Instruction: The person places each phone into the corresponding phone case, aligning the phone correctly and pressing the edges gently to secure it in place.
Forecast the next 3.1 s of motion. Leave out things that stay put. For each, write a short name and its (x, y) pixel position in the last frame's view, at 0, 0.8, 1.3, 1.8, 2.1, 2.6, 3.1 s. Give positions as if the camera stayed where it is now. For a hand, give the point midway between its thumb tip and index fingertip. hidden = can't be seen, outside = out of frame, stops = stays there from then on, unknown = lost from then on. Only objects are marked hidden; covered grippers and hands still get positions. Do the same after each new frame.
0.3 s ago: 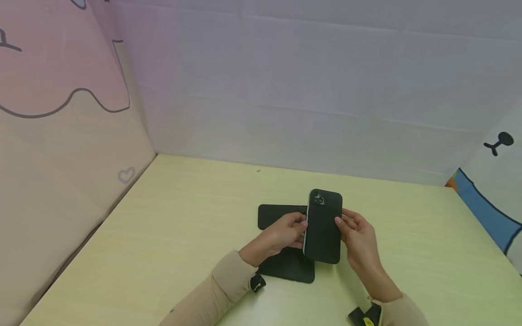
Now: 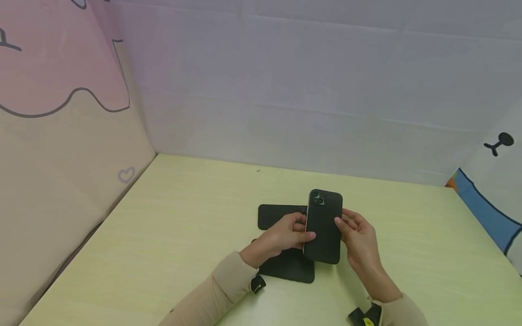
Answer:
smartphone in black case: (324, 226) (323, 225) (325, 229) (326, 231) (324, 232) (324, 231) (327, 213)
left hand: (313, 230) (311, 230) (311, 229) (312, 230) (311, 231) (310, 224) (300, 208)
right hand: (336, 214) (336, 214) (341, 208) (343, 208) (344, 208) (349, 211) (357, 205)

